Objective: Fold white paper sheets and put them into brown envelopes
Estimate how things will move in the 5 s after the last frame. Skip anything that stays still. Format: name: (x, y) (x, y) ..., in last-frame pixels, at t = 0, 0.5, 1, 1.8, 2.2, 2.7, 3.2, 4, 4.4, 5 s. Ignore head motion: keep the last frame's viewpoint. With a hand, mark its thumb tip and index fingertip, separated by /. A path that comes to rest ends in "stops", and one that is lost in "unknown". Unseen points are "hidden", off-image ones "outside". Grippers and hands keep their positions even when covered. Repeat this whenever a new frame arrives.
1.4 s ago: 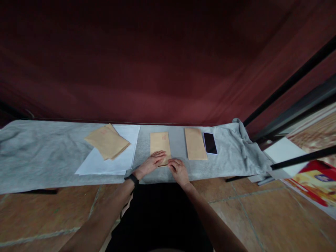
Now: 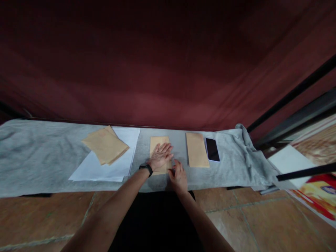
left hand: (172, 156)/(173, 149) (170, 150)/(170, 142) (164, 183)/(167, 171) (162, 186)/(163, 173) (161, 186)/(159, 171) (159, 186)/(161, 173) (164, 177)/(163, 167) (170, 158)/(169, 149) (170, 155)/(169, 146) (162, 179)/(166, 169)
right hand: (171, 170)/(173, 161) (170, 171)/(168, 169) (171, 171)/(168, 169) (162, 178)/(162, 166) (164, 169)/(168, 159) (161, 185)/(163, 172) (163, 185)/(165, 173) (160, 186)/(165, 171) stops

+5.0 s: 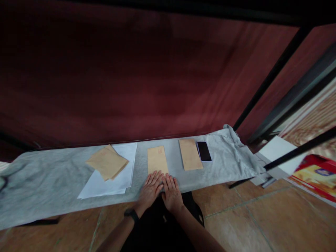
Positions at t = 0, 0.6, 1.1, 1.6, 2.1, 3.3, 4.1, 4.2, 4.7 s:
left hand: (161, 186)/(163, 175) (153, 193)/(159, 180) (157, 190)/(156, 180) (167, 181)/(167, 170) (167, 165)/(166, 157) unknown
right hand: (161, 193)/(163, 179) (158, 191)/(159, 179) (166, 192)/(165, 179) (165, 193)/(164, 179) (167, 194)/(164, 178) (160, 195)/(164, 178) (163, 179)/(157, 186) (163, 179)/(157, 188) (168, 189)/(164, 181)

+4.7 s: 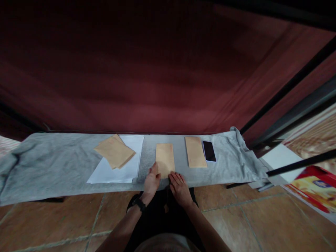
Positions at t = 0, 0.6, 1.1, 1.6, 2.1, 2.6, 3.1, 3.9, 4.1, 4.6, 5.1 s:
left hand: (158, 174)/(157, 164) (172, 157)/(174, 149) (173, 156)/(175, 149) (172, 170)/(175, 162) (172, 185)/(175, 173) (170, 193)/(174, 177) (170, 193)/(173, 177) (160, 192)/(161, 176) (160, 192)/(162, 177) (160, 191)/(163, 178) (156, 190)/(163, 178)
right hand: (173, 184)/(169, 176) (173, 183)/(169, 175) (173, 183)/(169, 174) (176, 179)/(171, 177) (178, 178)/(173, 178) (177, 178)/(173, 175) (173, 182)/(170, 173) (173, 187)/(173, 175) (171, 186)/(171, 174) (167, 169)/(169, 160) (166, 156)/(170, 148)

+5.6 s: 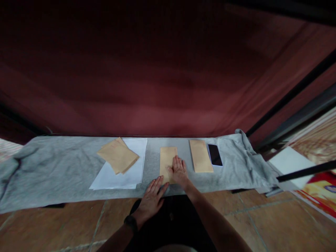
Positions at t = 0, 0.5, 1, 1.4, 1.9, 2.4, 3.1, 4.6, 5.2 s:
left hand: (160, 197)/(168, 184) (164, 193)/(168, 183) (181, 168)/(180, 158) (177, 166)/(176, 155) (172, 191)/(176, 179) (170, 196)/(174, 181) (167, 198)/(171, 183) (176, 174)/(176, 165) (164, 185)/(174, 180)
right hand: (170, 168)/(174, 158) (172, 187)/(174, 175) (172, 191)/(175, 178) (173, 191)/(175, 177) (173, 192)/(175, 178) (176, 191)/(177, 179) (173, 196)/(173, 182) (179, 194)/(177, 182) (180, 185)/(176, 177)

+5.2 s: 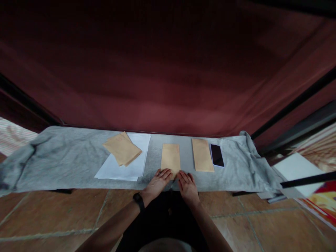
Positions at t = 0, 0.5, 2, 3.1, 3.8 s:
left hand: (164, 181)/(174, 176) (163, 180)/(173, 174) (169, 181)/(175, 177) (181, 153)/(182, 146) (172, 174)/(173, 165)

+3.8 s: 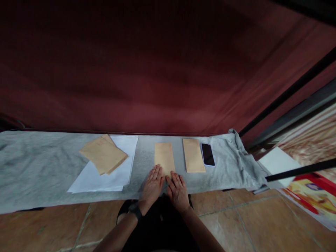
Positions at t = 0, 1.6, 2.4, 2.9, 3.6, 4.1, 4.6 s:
brown envelope: (164, 159) (177, 160) (193, 156) stops
white paper sheet: (107, 162) (107, 162) (106, 163) (105, 164) (124, 174) (128, 171) (149, 173)
loose pile of brown envelopes: (104, 154) (104, 154) (104, 154) (104, 154) (115, 163) (113, 160) (101, 160)
left hand: (162, 179)/(163, 169) (170, 178)/(168, 175) (128, 184)/(125, 178) (121, 184)/(125, 179) (153, 188)/(156, 183) (129, 176)/(138, 170) (109, 181)/(119, 171)
right hand: (170, 188)/(167, 177) (180, 177)/(179, 181) (196, 168)/(194, 172) (190, 175)/(191, 176) (162, 176)/(160, 177) (148, 177)/(149, 177) (171, 179)/(172, 180)

